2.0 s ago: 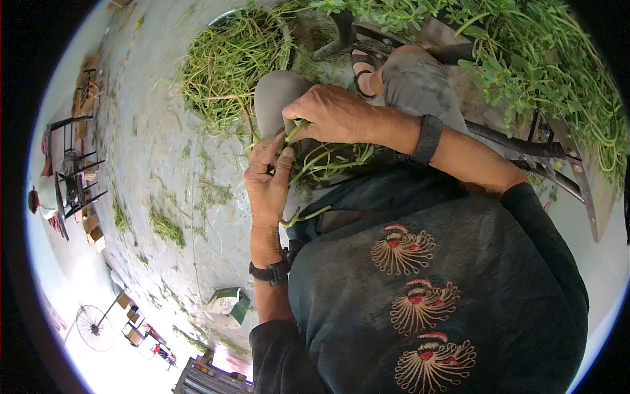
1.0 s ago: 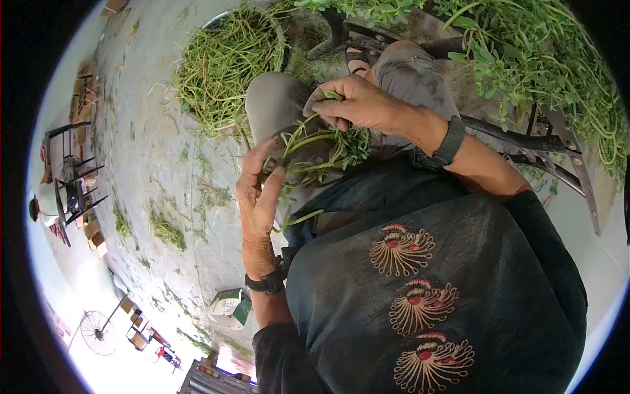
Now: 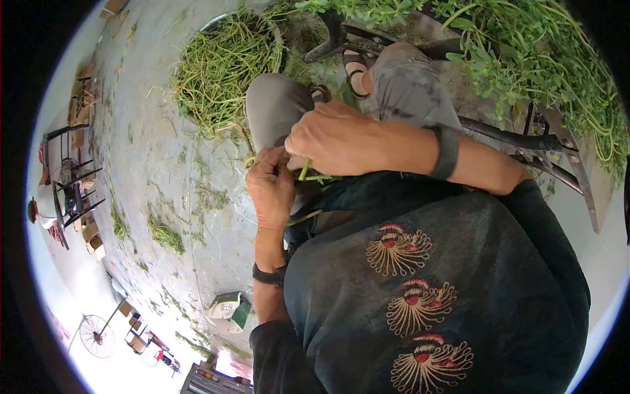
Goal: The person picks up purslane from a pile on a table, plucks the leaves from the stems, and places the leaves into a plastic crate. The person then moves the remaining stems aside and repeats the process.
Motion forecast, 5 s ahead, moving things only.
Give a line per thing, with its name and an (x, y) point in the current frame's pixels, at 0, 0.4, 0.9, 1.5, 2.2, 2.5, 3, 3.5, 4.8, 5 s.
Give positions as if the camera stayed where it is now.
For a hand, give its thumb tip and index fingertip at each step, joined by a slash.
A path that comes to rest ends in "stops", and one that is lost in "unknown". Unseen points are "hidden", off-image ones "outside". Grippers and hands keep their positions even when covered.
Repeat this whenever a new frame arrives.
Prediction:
branched purslane stem: (287, 163) (278, 143) (277, 146) (280, 140) (278, 139) (276, 139) (279, 141) (285, 139) (271, 142) (268, 141)
handful of purslane leaves: hidden hidden hidden (366, 98) (350, 136) (368, 140) (356, 151) (347, 161) (369, 164) (359, 126)
left hand: (285, 153)/(285, 148) (275, 142)/(281, 142) (272, 147)/(276, 141) (267, 143)/(271, 138) (263, 138)/(272, 141) (259, 137)/(269, 138) (263, 141)/(274, 143) (282, 141)/(282, 148) (260, 135)/(272, 148) (253, 131)/(271, 135)
right hand: (314, 154)/(315, 146) (339, 208)/(326, 194) (302, 153)/(307, 141) (338, 80)/(331, 85) (330, 137)/(337, 129) (352, 128)/(355, 125) (313, 145)/(309, 130) (316, 141)/(328, 125) (344, 163)/(356, 159) (326, 99)/(337, 113)

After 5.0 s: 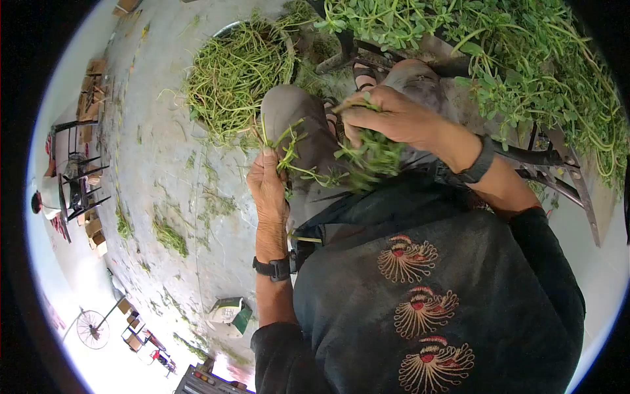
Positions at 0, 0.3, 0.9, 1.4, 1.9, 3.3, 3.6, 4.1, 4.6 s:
branched purslane stem: (282, 158) (287, 156) (206, 186) (156, 139) hidden hidden hidden hidden hidden
handful of purslane leaves: (372, 150) (344, 177) (372, 148) (378, 137) (380, 118) (366, 137) (387, 122) (495, 157) hidden
left hand: (268, 148)/(285, 152) (272, 149)/(287, 150) (163, 177)/(180, 189) (110, 124)/(132, 118) (355, 134)/(351, 132) (350, 148)/(345, 139) (347, 150)/(342, 142) (488, 84)/(484, 73) (597, 149)/(599, 136)
right hand: (342, 123)/(352, 136) (306, 172)/(313, 157) (350, 110)/(346, 123) (364, 95)/(362, 107) (382, 69)/(378, 82) (349, 108)/(342, 112) (382, 105)/(373, 90) (514, 145)/(505, 141) (564, 218)/(570, 220)

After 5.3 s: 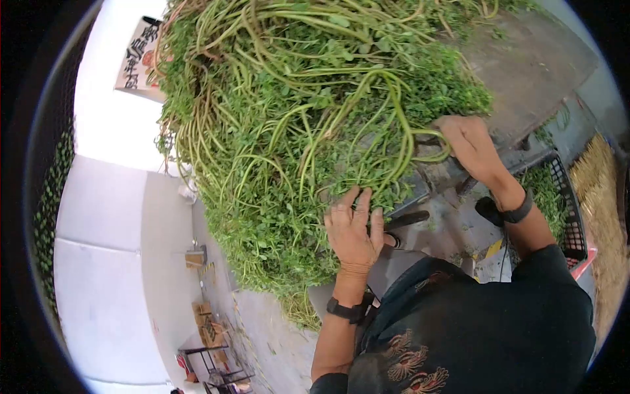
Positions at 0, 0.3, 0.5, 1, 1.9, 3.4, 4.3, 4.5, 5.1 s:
long looped purslane stem: (397, 108) (397, 113) (397, 108) (399, 105) (353, 133) (378, 173) (378, 173) (378, 173) (389, 177)
left hand: (374, 208)/(366, 190) (374, 207)/(367, 189) (376, 207)/(368, 188) (376, 208)/(368, 190) (295, 257)/(289, 239) (366, 232)/(371, 218) (321, 232)/(317, 219) (319, 230)/(319, 220) (321, 224)/(318, 214)
right hand: (439, 124)/(452, 136) (428, 151)/(437, 145) (430, 130)/(428, 122) (426, 132)/(422, 126) (331, 116)/(338, 101) (443, 146)/(438, 150) (392, 140)/(393, 119) (361, 145)/(353, 121) (361, 140)/(355, 131)

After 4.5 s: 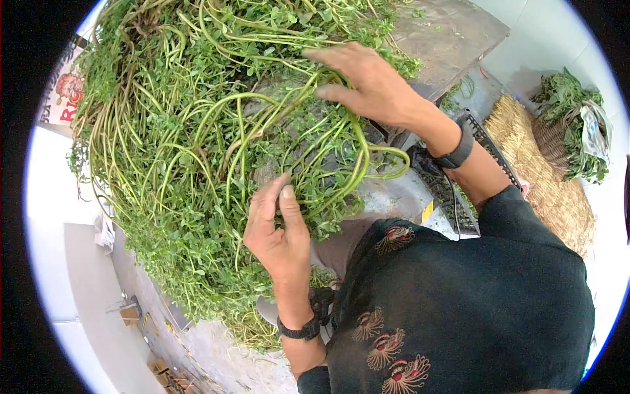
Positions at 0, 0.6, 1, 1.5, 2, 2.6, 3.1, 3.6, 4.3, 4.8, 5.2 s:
long looped purslane stem: (348, 110) (353, 116) (347, 132) (343, 131) (346, 143) (337, 134) (341, 112) (342, 117) (346, 120) (344, 124) (342, 126)
handful of purslane sprigs: hidden hidden hidden hidden (289, 200) (253, 199) hidden hidden (273, 177) (295, 190) (284, 190)
left hand: (286, 190)/(282, 178) (283, 186)/(277, 175) (309, 180)/(288, 157) (299, 181)/(294, 170) (269, 174)/(274, 175) (229, 165)/(241, 163) (311, 161)/(300, 153) (300, 159)/(294, 151) (260, 149)/(271, 155) (286, 170)/(286, 155) (276, 151)/(271, 142)
right hand: (325, 83)/(316, 61) (326, 78)/(316, 73) (311, 141)/(299, 132) (309, 156)/(303, 142) (315, 161)/(302, 141) (290, 136)/(286, 124) (290, 79)/(288, 70) (320, 144)/(311, 129) (324, 135)/(319, 118) (320, 136)/(317, 125) (300, 158)/(303, 144)

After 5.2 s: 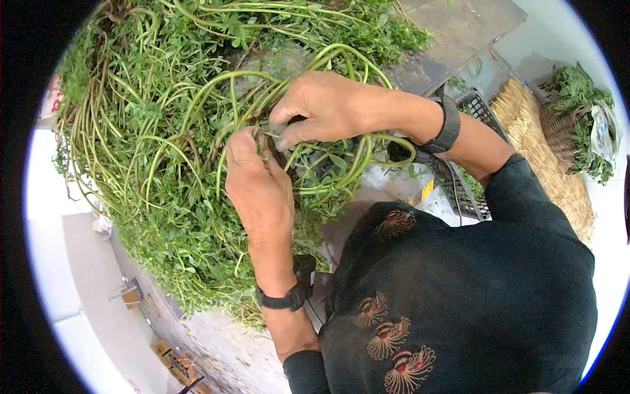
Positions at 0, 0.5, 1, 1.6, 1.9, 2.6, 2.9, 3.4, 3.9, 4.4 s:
long looped purslane stem: (340, 108) (321, 143) (304, 121) (293, 96) (295, 94) (306, 98) (303, 100) (291, 93) (290, 104) (294, 106)
handful of purslane sprigs: (272, 181) (254, 183) (203, 208) (233, 198) (272, 183) (284, 179) (202, 194) (277, 191) stops
left hand: (261, 140)/(254, 130) (227, 138)/(236, 136) (169, 184)/(182, 178) (221, 164)/(227, 160) (258, 128)/(253, 121) (261, 124)/(254, 138) (147, 160)/(162, 161) (269, 143)/(251, 138) (261, 153)/(249, 146) (249, 147)/(255, 153)
right hand: (289, 148)/(293, 130) (307, 180)/(284, 140) (302, 94)/(295, 83) (297, 75)/(313, 62) (293, 81)/(308, 74) (310, 102)/(297, 90) (311, 85)/(305, 74) (297, 71)/(304, 64) (288, 101)/(278, 82) (271, 122)/(287, 107)

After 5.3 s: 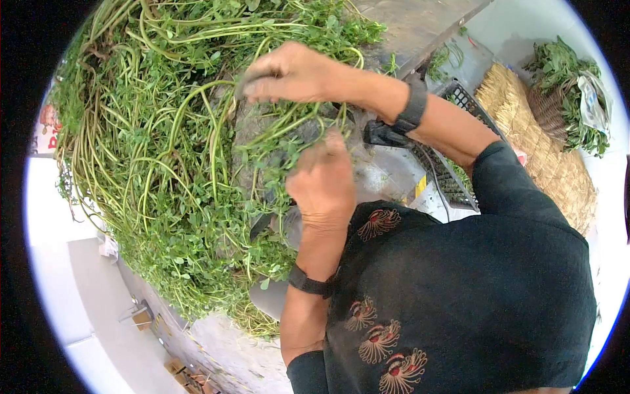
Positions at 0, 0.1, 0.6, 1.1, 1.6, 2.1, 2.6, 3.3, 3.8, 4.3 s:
long looped purslane stem: (290, 103) (296, 96) (291, 90) (285, 90) (277, 90) (286, 82) (290, 83) (271, 89) (283, 94) (272, 105)
handful of purslane sprigs: (324, 160) (332, 156) (292, 182) (293, 182) (260, 165) (305, 190) (341, 162) (333, 182) (331, 176) (346, 185)
left hand: (340, 151)/(326, 135) (328, 148)/(310, 135) (292, 141)/(284, 134) (289, 139)/(288, 137) (220, 146)/(219, 147) (300, 145)/(291, 141) (340, 150)/(333, 130) (335, 154)/(321, 156) (314, 125)/(316, 127) (352, 157)/(346, 163)
right hand: (249, 99)/(248, 99) (267, 68)/(257, 66) (317, 125)/(306, 110) (296, 123)/(296, 113) (288, 128)/(290, 118) (305, 29)/(295, 40) (314, 28)/(304, 48) (308, 112)/(295, 109) (317, 119)/(306, 115) (319, 80)/(313, 75)

